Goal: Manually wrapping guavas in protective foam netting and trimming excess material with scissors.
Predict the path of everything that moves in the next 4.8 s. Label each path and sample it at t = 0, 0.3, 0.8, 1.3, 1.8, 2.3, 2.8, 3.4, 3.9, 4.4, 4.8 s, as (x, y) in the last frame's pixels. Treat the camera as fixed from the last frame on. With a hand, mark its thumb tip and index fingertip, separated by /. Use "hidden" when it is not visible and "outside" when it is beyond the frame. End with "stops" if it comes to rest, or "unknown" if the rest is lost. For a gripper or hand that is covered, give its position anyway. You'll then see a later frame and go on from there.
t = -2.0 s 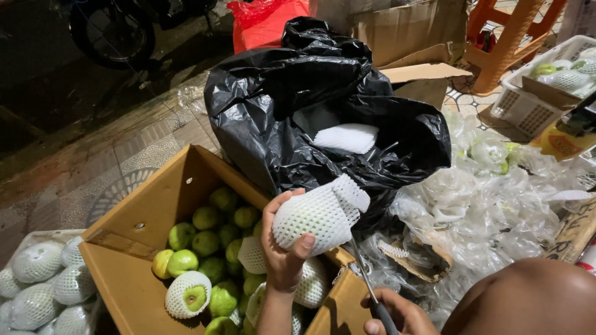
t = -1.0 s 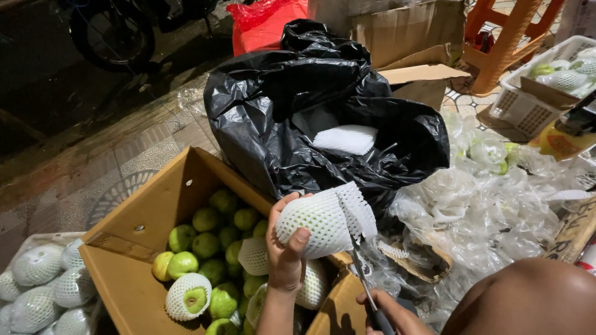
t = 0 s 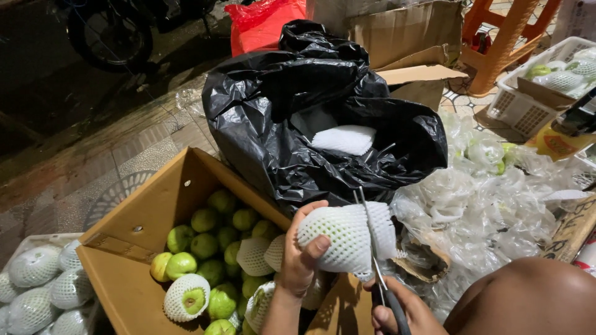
guava in white foam net: (335, 238) (337, 238) (338, 239) (342, 248) (319, 234) (243, 240) (260, 267) (252, 268) stops
black-handled scissors: (382, 283) (383, 282) (385, 281) (388, 277) (396, 270) (366, 266) (311, 279) (295, 284) (286, 308) (284, 313) (284, 302)
small guava in white foam net: (187, 297) (187, 297) (187, 297) (187, 297) (187, 297) (187, 297) (187, 297) (187, 297) (182, 302) (190, 288) (205, 272)
left hand: (330, 241)/(327, 207) (331, 240)/(328, 205) (332, 242)/(331, 208) (334, 247)/(340, 213) (303, 231)/(313, 200) (252, 230)/(231, 222) (268, 250)/(261, 250) (241, 233)/(234, 247) (190, 263)/(181, 259) (198, 283)/(182, 273) (229, 256)/(195, 260)
right hand: (375, 307)/(365, 287) (376, 302)/(368, 289) (377, 300)/(370, 290) (380, 295)/(367, 273) (390, 284)/(378, 280) (364, 289)/(350, 273) (309, 299)/(298, 284) (297, 295)/(298, 272) (286, 306)/(297, 289) (283, 310)/(297, 298) (293, 289)/(296, 276)

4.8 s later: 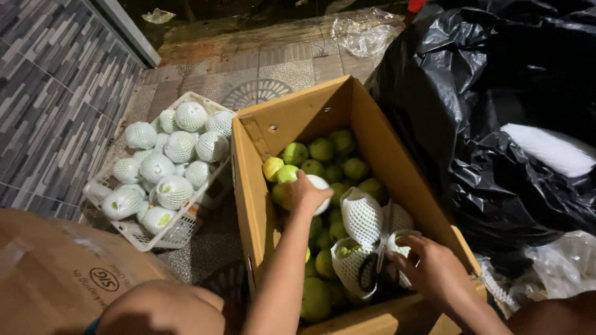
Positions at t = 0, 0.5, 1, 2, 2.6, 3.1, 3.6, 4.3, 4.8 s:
large green guava: (304, 253) (304, 253) (299, 243) outside outside outside outside outside outside
white foam net sleeve: (549, 150) (549, 150) (549, 150) (549, 150) (538, 144) (580, 133) (581, 131) outside outside
left hand: (334, 192)/(303, 178) (300, 205)/(302, 214) (324, 252)/(304, 239) (546, 121)/(539, 108) (519, 137)/(518, 137) (577, 134)/(573, 126) outside (549, 151)/(533, 152) (511, 193)/(515, 198)
right hand: (391, 255)/(395, 245) (396, 255)/(398, 245) (400, 248)/(397, 240) outside outside outside outside/(595, 178) outside/(582, 160) outside

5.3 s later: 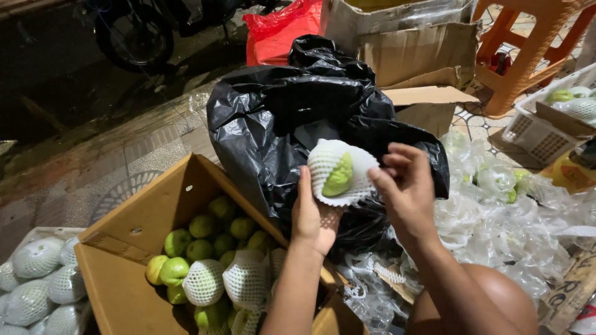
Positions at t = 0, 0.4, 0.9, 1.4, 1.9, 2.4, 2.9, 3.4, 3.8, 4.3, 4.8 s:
black-handled scissors: hidden hidden hidden hidden hidden hidden hidden hidden (262, 318) (266, 328) (282, 307)
large green guava: (335, 172) (342, 178) (340, 195) (339, 187) (351, 173) (357, 163) (363, 163) (302, 210) (228, 232) (202, 241) (203, 243)
white foam net sleeve: (342, 172) (346, 178) (346, 188) (341, 183) (355, 173) (362, 169) (370, 171) (314, 212) (235, 223) (207, 230) (209, 234)
left hand: (306, 165)/(325, 163) (341, 180)/(313, 158) (359, 213)/(333, 178) (337, 187)/(311, 165) (347, 209)/(344, 188) (344, 207)/(333, 185) (359, 219)/(359, 205) (265, 190)/(292, 182) (189, 234)/(218, 226) (169, 253)/(193, 231) (171, 247)/(187, 232)
right hand: (372, 169)/(394, 145) (340, 198)/(356, 157) (365, 193)/(352, 164) (341, 204)/(353, 166) (351, 206)/(371, 158) (351, 192)/(373, 148) (354, 186)/(369, 157) (324, 211)/(322, 191) (299, 215)/(293, 224) (272, 329)/(272, 318) outside/(281, 312)

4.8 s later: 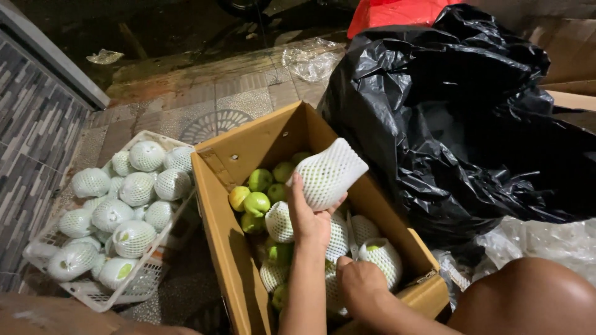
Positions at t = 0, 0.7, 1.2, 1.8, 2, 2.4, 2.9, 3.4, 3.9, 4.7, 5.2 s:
black-handled scissors: (374, 265) (451, 232) (489, 261) (442, 272) (451, 268) (458, 263) (460, 263) (447, 269) (446, 270) (458, 267) (444, 277)
large green guava: (320, 181) (334, 181) (385, 164) (381, 175) (389, 177) (400, 185) (406, 190) (400, 186) (398, 184) (405, 193) (388, 179)
white foam net sleeve: (328, 175) (342, 177) (392, 158) (391, 172) (400, 175) (412, 184) (416, 189) (410, 186) (408, 184) (415, 190) (396, 176)
left hand: (298, 175)/(303, 168) (322, 176)/(316, 169) (372, 155)/(389, 155) (386, 179)/(361, 150) (395, 193)/(372, 153) (407, 208)/(389, 162) (415, 212)/(396, 165) (405, 207)/(386, 161) (402, 205)/(384, 162) (409, 213)/(397, 168) (390, 201)/(370, 155)
right hand: (353, 294)/(349, 271) (454, 270)/(437, 229) (467, 289)/(466, 255) (442, 312)/(419, 268) (436, 315)/(414, 255) (467, 317)/(429, 249) (471, 309)/(428, 260) (437, 294)/(423, 268) (435, 292)/(425, 267) (441, 282)/(429, 270) (431, 304)/(414, 270)

